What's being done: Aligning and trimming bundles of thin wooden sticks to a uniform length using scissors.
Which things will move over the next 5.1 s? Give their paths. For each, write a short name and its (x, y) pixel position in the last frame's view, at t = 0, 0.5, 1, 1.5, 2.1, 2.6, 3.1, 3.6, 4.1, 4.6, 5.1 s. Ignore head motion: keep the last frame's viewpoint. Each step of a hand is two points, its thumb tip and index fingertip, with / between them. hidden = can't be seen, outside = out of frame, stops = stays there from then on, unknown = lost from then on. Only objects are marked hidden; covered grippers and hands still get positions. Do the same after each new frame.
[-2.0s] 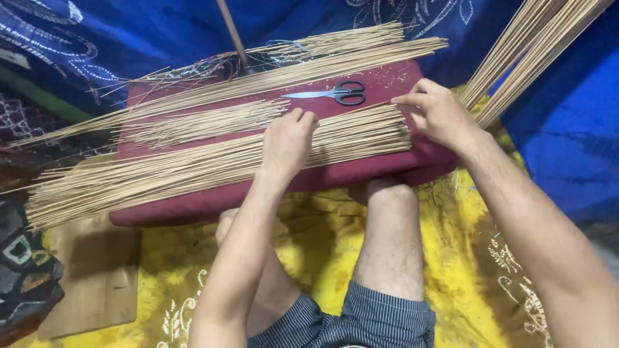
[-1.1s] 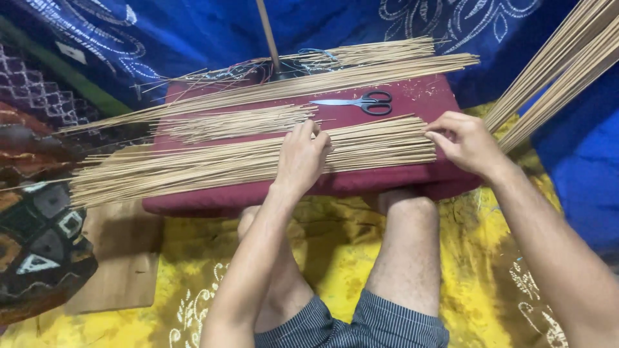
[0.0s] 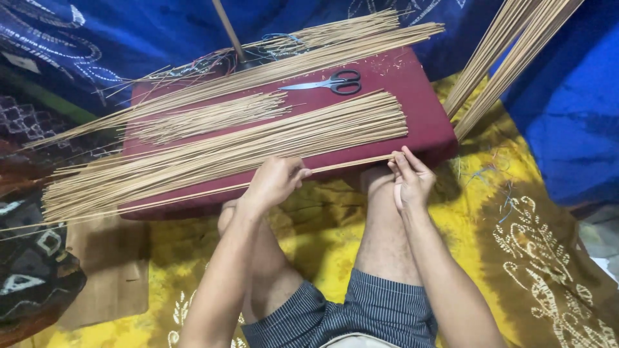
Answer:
pair of thin wooden sticks: (198, 195) (201, 194) (206, 200) (237, 185) (305, 165) (375, 169) (383, 165) (362, 164) (336, 175) (345, 181) (351, 184)
left hand: (308, 174)/(304, 177) (298, 174)/(299, 182) (305, 175)/(306, 179) (286, 176)/(285, 178) (267, 176)/(269, 176) (294, 176)/(296, 175) (274, 174)/(280, 171) (255, 175)/(252, 173) (246, 141)/(249, 127) (257, 148)/(263, 138) (258, 145)/(265, 136)
right hand: (397, 156)/(405, 146) (404, 152)/(417, 136) (336, 180)/(331, 173) (361, 164)/(366, 164) (379, 161)/(378, 160) (338, 175)/(335, 174) (326, 174)/(324, 172) (316, 164)/(306, 159) (323, 171)/(316, 180) (360, 89)/(356, 78) (356, 95)/(367, 86)

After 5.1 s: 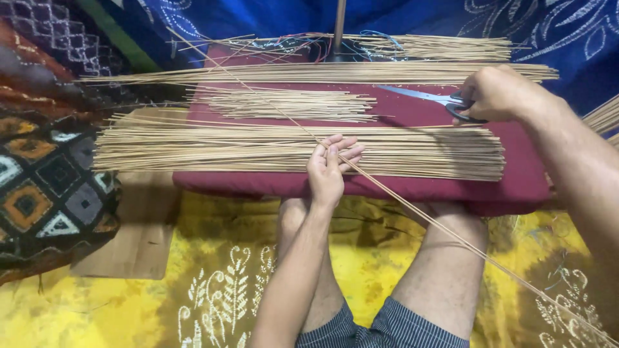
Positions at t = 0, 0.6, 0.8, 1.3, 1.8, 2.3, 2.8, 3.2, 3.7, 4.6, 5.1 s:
black-handled scissors: (443, 100) (365, 134) (359, 133) (354, 130) (365, 117) (415, 97) stops
pair of thin wooden sticks: (426, 217) (426, 219) (425, 218) (427, 221) (463, 245) (457, 239) (367, 176) (481, 219) (541, 210) (345, 164) (282, 170)
left hand: (333, 146)/(342, 139) (335, 147)/(346, 136) (338, 146)/(349, 136) (343, 149)/(353, 137) (340, 145)/(350, 139) (336, 146)/(347, 138) (324, 145)/(332, 137) (266, 135)/(273, 126) (354, 180)/(360, 170) (347, 175)/(353, 171) (355, 175)/(366, 172)
right hand: (454, 123)/(469, 116) (371, 149)/(394, 134) (370, 145)/(388, 125) (363, 127)/(391, 115) (370, 142)/(394, 111) (436, 109)/(433, 97) (372, 182)/(367, 183) (405, 187)/(402, 197) (387, 185)/(383, 185) (407, 183)/(404, 177) (397, 180)/(393, 175)

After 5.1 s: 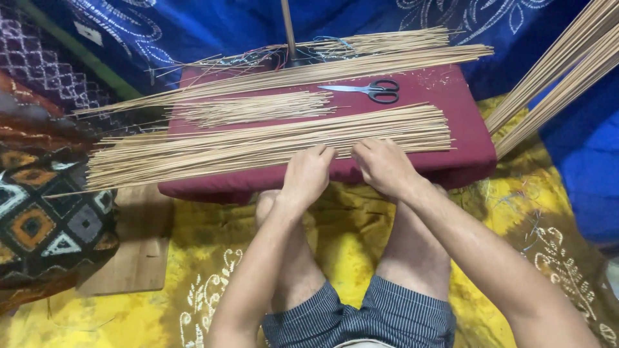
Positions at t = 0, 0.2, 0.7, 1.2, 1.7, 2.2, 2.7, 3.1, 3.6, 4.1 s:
pair of thin wooden sticks: (256, 166) (244, 161) (263, 139) (269, 132) hidden hidden hidden hidden hidden hidden
left hand: (322, 162)/(332, 158) (305, 158)/(316, 152) (331, 132)/(339, 129) (331, 137)/(331, 133) (313, 139)/(307, 122) (307, 140)/(305, 128) stops
right hand: (361, 162)/(358, 158) (406, 148)/(399, 145) (449, 116)/(445, 106) (443, 121)/(444, 111) (429, 136)/(456, 106) (419, 144)/(450, 110) (419, 146)/(454, 111) (417, 150)/(446, 117) (418, 161)/(450, 119) (418, 161)/(446, 118)

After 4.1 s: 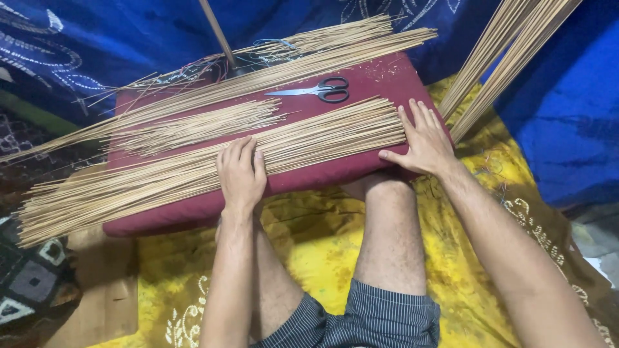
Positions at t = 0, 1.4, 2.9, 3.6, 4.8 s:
left hand: (260, 152)/(256, 141) (262, 154)/(258, 142) (264, 155)/(261, 146) (263, 154)/(261, 145) (246, 141)/(242, 130)
right hand: (379, 157)/(401, 108) (401, 80)/(383, 96) (386, 102)/(386, 103) (381, 105)/(378, 105) (374, 99)/(372, 99)

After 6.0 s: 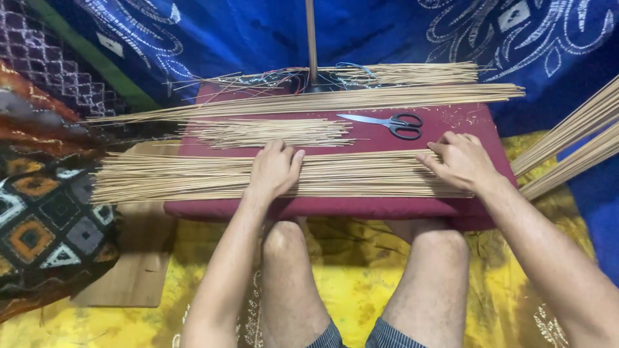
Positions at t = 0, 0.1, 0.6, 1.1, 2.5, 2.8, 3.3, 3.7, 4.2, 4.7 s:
pair of thin wooden sticks: hidden hidden hidden (333, 100) (237, 171) (240, 172) (257, 164) (257, 163) (253, 161) (248, 240)
left hand: (302, 154)/(292, 158) (301, 152)/(291, 157) (296, 112)/(295, 109) (301, 105)/(302, 103) (296, 169)/(300, 170) (331, 172)/(332, 171) (335, 165)/(332, 162) (331, 166)/(329, 162) (329, 164)/(328, 162) (327, 231)/(327, 238)
right hand: (421, 158)/(429, 150) (417, 144)/(429, 151) (370, 111)/(371, 107) (361, 107)/(364, 107) (454, 175)/(449, 170) (456, 168)/(452, 164) (465, 159)/(461, 155) (455, 163)/(455, 160) (478, 163)/(475, 154) (447, 208)/(459, 196)

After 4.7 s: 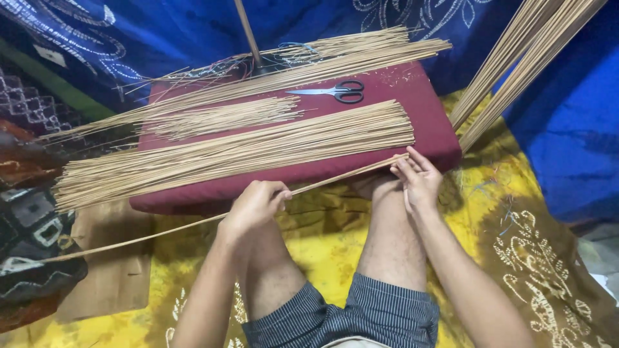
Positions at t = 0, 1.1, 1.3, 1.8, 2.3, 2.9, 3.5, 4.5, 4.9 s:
pair of thin wooden sticks: (218, 217) (227, 202) (230, 201) (258, 189) (308, 177) (357, 178) (357, 180) (312, 179) (287, 174)
left hand: (287, 195)/(289, 201) (323, 183)/(318, 185) (322, 184)/(319, 184) (304, 184)/(302, 185) (275, 185)/(274, 184) (274, 182)/(273, 177) (262, 178)/(265, 177) (251, 159)/(260, 151) (281, 167)/(284, 158)
right hand: (400, 161)/(409, 148) (344, 181)/(341, 181) (349, 185)/(351, 185) (337, 181)/(340, 179) (375, 177)/(373, 175) (369, 187)/(363, 181) (316, 183)/(312, 182) (324, 182)/(320, 189) (307, 180)/(309, 186)

